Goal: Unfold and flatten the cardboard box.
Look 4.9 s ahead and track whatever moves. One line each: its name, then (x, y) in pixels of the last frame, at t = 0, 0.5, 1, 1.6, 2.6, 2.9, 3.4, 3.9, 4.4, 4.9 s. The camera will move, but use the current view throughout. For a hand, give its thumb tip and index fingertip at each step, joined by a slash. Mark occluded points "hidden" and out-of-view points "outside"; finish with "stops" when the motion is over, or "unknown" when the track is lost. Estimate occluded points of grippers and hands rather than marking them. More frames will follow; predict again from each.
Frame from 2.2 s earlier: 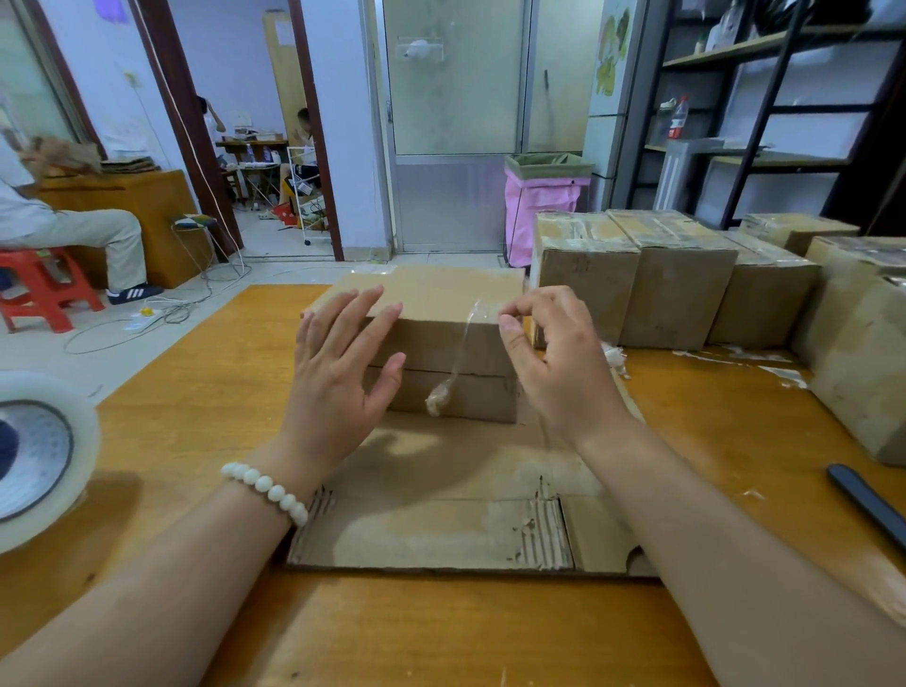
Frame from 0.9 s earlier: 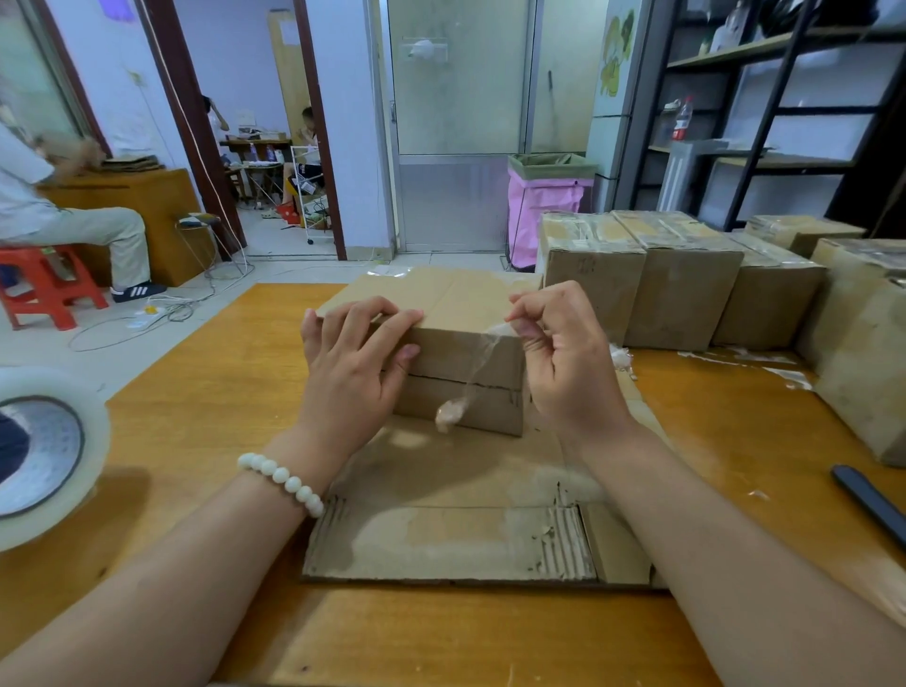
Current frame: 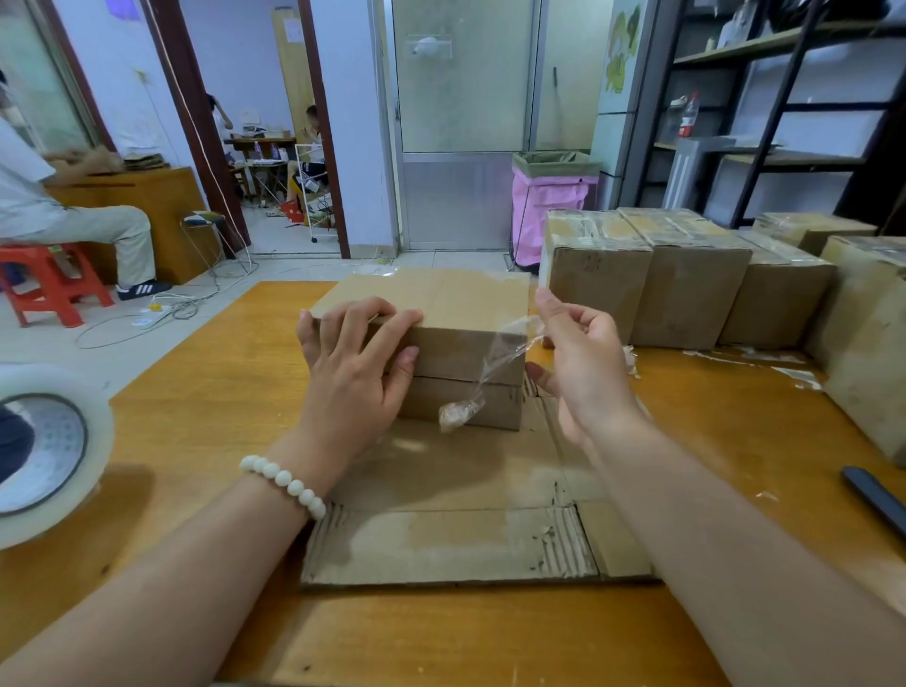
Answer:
small brown cardboard box: (425, 344) (425, 344) (410, 336) (407, 336) (407, 338) (407, 338) (397, 326) (406, 333) stops
clear tape strip with a balled end: (488, 374) (489, 374) (492, 393) (473, 363) (467, 389) (461, 404) (474, 373) (475, 383) (486, 389) (493, 390)
left hand: (407, 344)/(412, 313) (407, 344)/(410, 312) (394, 334)/(396, 308) (394, 335)/(393, 310) (394, 338)/(394, 309) (395, 338)/(395, 308) (384, 332)/(378, 300) (394, 338)/(392, 305) stops
right hand: (537, 287)/(545, 309) (518, 327)/(521, 334) (551, 346)/(560, 342) (499, 324)/(515, 340) (473, 364)/(475, 382) (457, 389)/(464, 377) (481, 381)/(456, 342) (471, 372)/(493, 383) (498, 380)/(520, 394) (478, 370)/(508, 397)

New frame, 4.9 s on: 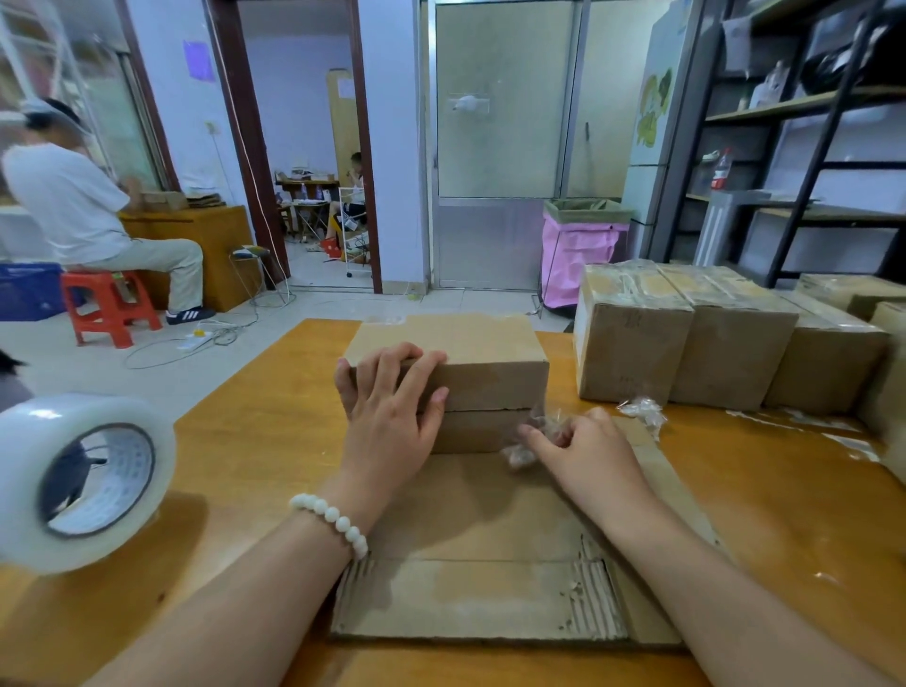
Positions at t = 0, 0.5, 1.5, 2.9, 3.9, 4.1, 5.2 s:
small brown cardboard box: (450, 380) (447, 378) (428, 338) (440, 340) (458, 360) (461, 364) (482, 386)
clear tape strip with a balled end: (532, 442) (531, 441) (556, 368) (579, 437) (647, 405) (656, 404) (760, 451)
left hand: (437, 387)/(435, 354) (443, 392)/(433, 351) (440, 426)/(387, 321) (456, 417)/(393, 320) (453, 441)/(424, 336) (450, 443)/(431, 340) (366, 352)/(383, 351)
right hand: (518, 421)/(548, 450) (524, 421)/(541, 442) (543, 399)/(549, 382) (567, 412)/(577, 411) (661, 405)/(642, 381) (649, 416)/(629, 398) (552, 385)/(567, 368)

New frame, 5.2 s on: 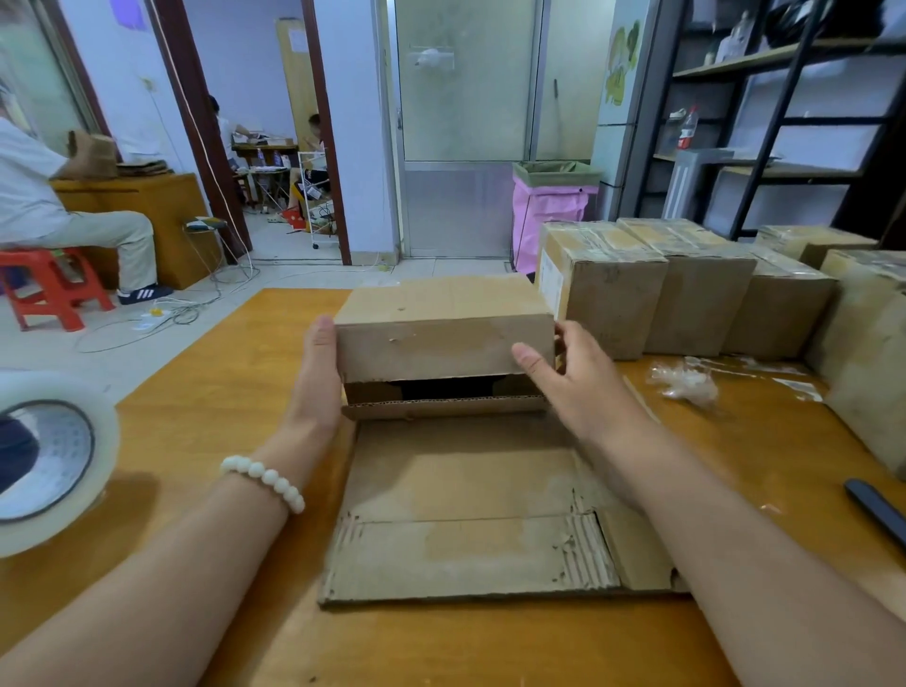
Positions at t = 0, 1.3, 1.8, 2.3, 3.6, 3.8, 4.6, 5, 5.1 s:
small brown cardboard box: (444, 346) (453, 367) (428, 347) (435, 305) (439, 353) (438, 351) (480, 358) stops
clear tape strip: hidden hidden hidden (388, 279) (447, 382) (447, 381) (487, 394) (513, 389) (514, 386)
left hand: (321, 315)/(341, 314) (349, 327)/(388, 324) (356, 339)/(362, 320) (343, 310)/(389, 343) (355, 340)/(358, 296) (368, 344)/(364, 314) (413, 377)/(405, 320) (432, 385)/(402, 320) (429, 381)/(399, 322)
right hand: (514, 340)/(530, 324) (481, 432)/(488, 352) (473, 383)/(471, 346) (527, 336)/(501, 322) (503, 352)/(523, 308) (512, 350)/(534, 306) (518, 353)/(534, 318) (554, 325)/(552, 336) (559, 321)/(556, 334)

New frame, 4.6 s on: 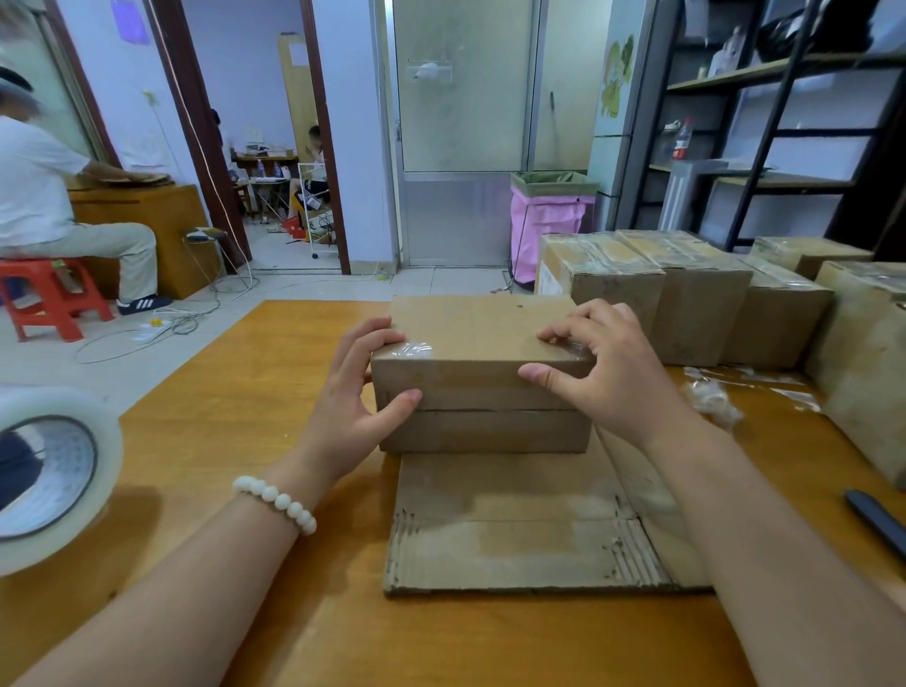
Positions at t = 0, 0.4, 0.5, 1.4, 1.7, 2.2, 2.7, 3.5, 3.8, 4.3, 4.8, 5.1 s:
small brown cardboard box: (481, 371) (483, 373) (482, 371) (440, 365) (440, 360) (432, 355) (432, 357) (432, 357) (427, 355) (432, 357) stops
clear tape strip: (488, 407) (514, 402) (516, 399) (506, 352) (508, 361) (510, 379) (512, 386) (509, 393) (496, 384) (492, 391) stops
left hand: (416, 390)/(408, 334) (435, 398)/(405, 333) (432, 394)/(401, 335) (431, 382)/(414, 336) (434, 380)/(418, 334) (423, 376)/(403, 331) (423, 377)/(405, 333) (427, 380)/(408, 334) (418, 377)/(398, 332) (424, 378)/(406, 334) stops
right hand: (520, 366)/(534, 331) (554, 338)/(553, 349) (559, 334)/(557, 347) (516, 360)/(507, 333) (521, 353)/(510, 334) (532, 334)/(551, 337) (526, 349)/(530, 316) (531, 373)/(537, 376) (543, 373)/(538, 385) (530, 389)/(534, 379) (527, 392)/(532, 398) (529, 395)/(533, 397)

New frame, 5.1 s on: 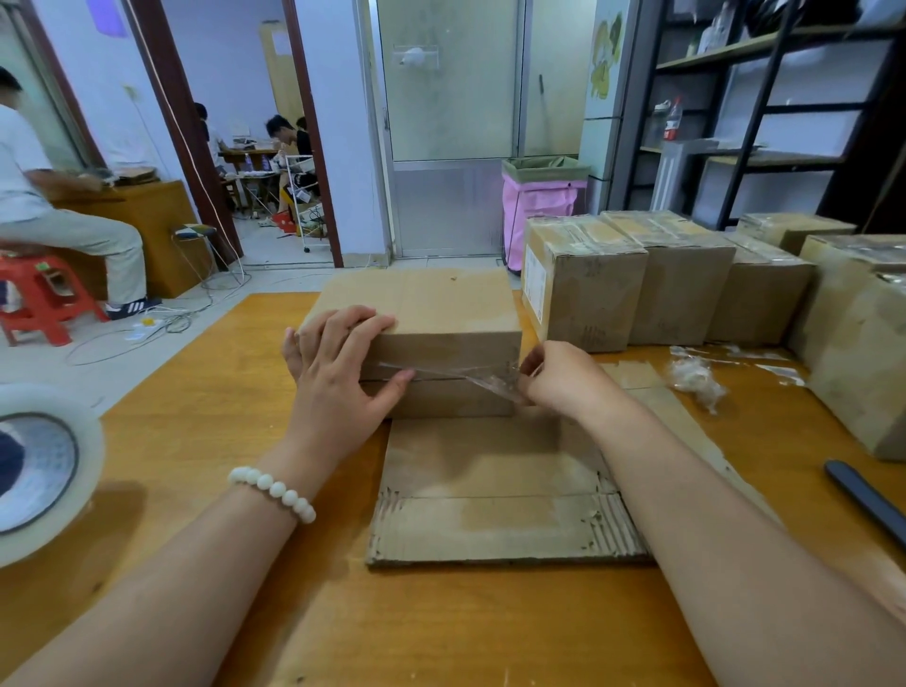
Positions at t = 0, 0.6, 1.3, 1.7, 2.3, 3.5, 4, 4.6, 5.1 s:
small brown cardboard box: (416, 341) (410, 343) (411, 333) (425, 337) (432, 338) (375, 343) (365, 350) (368, 348) (361, 354)
clear tape strip: (481, 378) (453, 382) (443, 385) (435, 384) (435, 385) (430, 389) (432, 390) (433, 391) (426, 388)
left hand: (407, 367)/(389, 321) (397, 371)/(397, 320) (440, 373)/(432, 372) (422, 374)/(420, 373) (426, 378)/(427, 377) (433, 343)/(432, 333) (420, 346)/(423, 343) (427, 348)/(430, 347) (412, 345)/(423, 336)
right hand: (514, 379)/(518, 380) (477, 390)/(486, 387) (477, 366)/(470, 378) (453, 384)/(448, 365) (458, 354)/(454, 366) (455, 364)/(457, 369) (440, 372)/(445, 386) (438, 374)/(444, 384) (453, 390)/(448, 371)

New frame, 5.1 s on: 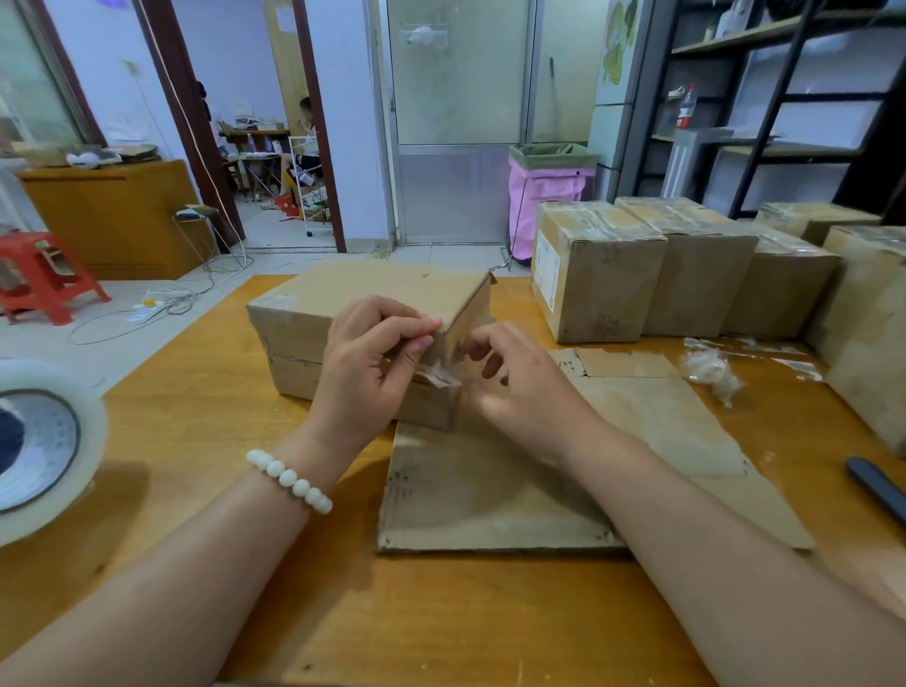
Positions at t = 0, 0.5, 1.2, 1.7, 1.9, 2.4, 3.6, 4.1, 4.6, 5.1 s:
small brown cardboard box: (371, 337) (367, 336) (395, 335) (399, 332) (414, 336) (439, 332) (445, 324) (447, 326) (445, 311) (440, 297)
clear tape strip: (437, 374) (439, 380) (472, 375) (485, 344) (509, 344) (523, 354) (542, 316) (545, 322) (534, 304) (545, 288)
left hand: (424, 329)/(435, 320) (431, 330)/(437, 313) (416, 331)/(407, 303) (406, 331)/(391, 294) (344, 296)/(306, 267) (411, 356)/(343, 269) (415, 376)/(338, 290) (413, 366)/(347, 287) (406, 340)/(342, 286) (389, 332)/(339, 288)
right hand: (464, 376)/(460, 357) (426, 423)/(465, 407) (449, 404)/(482, 418) (506, 314)/(525, 385) (526, 328)/(549, 371) (533, 347)/(549, 340) (563, 314)/(554, 320) (540, 331)/(550, 328) (533, 320)/(538, 314) (535, 320)/(533, 312)

